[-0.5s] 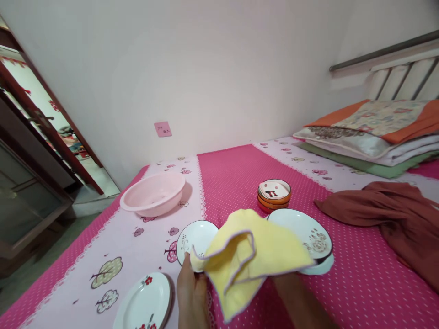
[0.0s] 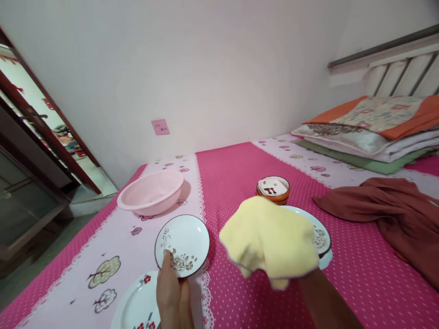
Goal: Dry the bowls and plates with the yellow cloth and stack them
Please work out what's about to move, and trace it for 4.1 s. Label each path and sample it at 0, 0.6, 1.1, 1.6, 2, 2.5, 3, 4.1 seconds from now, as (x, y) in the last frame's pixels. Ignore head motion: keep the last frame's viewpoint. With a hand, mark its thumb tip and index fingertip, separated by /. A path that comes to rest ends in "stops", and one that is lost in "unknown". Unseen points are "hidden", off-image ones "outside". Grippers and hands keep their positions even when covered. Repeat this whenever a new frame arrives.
yellow cloth: hidden (249, 282) (255, 291) (231, 263) (225, 257) (241, 274) (226, 270) (230, 268)
dark-rimmed white plate with brown flowers: (182, 246) (233, 299) (231, 295) (215, 251) (203, 238) (219, 277) (205, 251) (205, 246)
left hand: (171, 248)/(174, 242) (237, 263)/(235, 270) (234, 260)/(239, 265) (200, 240)/(200, 238) (185, 242)/(190, 242) (203, 246)/(203, 239) (185, 239)/(188, 238) (183, 242)/(188, 247)

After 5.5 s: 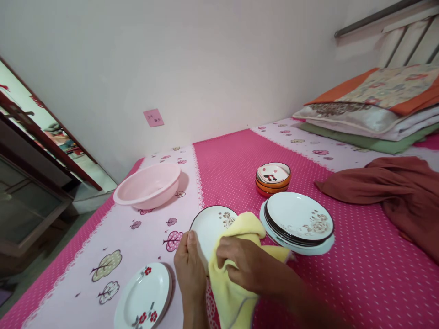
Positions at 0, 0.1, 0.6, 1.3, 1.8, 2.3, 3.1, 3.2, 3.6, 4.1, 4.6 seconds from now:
yellow cloth: (237, 270) (241, 267) (238, 251) (238, 262) (223, 254) (232, 257) (238, 251) (234, 253) (229, 256) (249, 250) (224, 252)
dark-rimmed white plate with brown flowers: (214, 238) (213, 240) (244, 281) (240, 284) (199, 240) (208, 227) (207, 234) (202, 232) (201, 225) (216, 250) (197, 232)
left hand: (193, 229)/(198, 245) (190, 230)/(196, 243) (221, 235)/(223, 252) (216, 237)/(218, 255) (171, 238)/(180, 243) unknown
right hand: (235, 269)/(223, 272) (240, 262)/(229, 264) (241, 217)/(235, 218) (231, 248)/(230, 240) (214, 235)/(207, 234) (222, 228)/(214, 231) (228, 232)/(216, 229) (221, 234)/(209, 233) (220, 236)/(211, 231) (234, 234)/(230, 228) (215, 234)/(207, 230)

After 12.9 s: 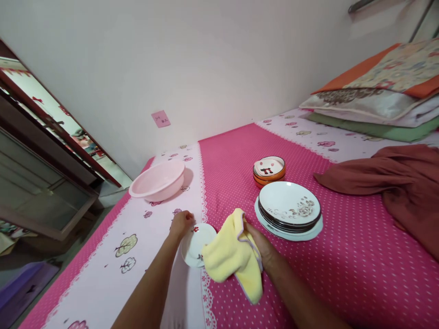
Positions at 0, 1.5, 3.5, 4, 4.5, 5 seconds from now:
right hand: (237, 219)/(228, 230) (235, 222)/(229, 227) (236, 222)/(226, 230) (234, 225)/(227, 233) (235, 228)/(231, 236) (234, 229)/(228, 238)

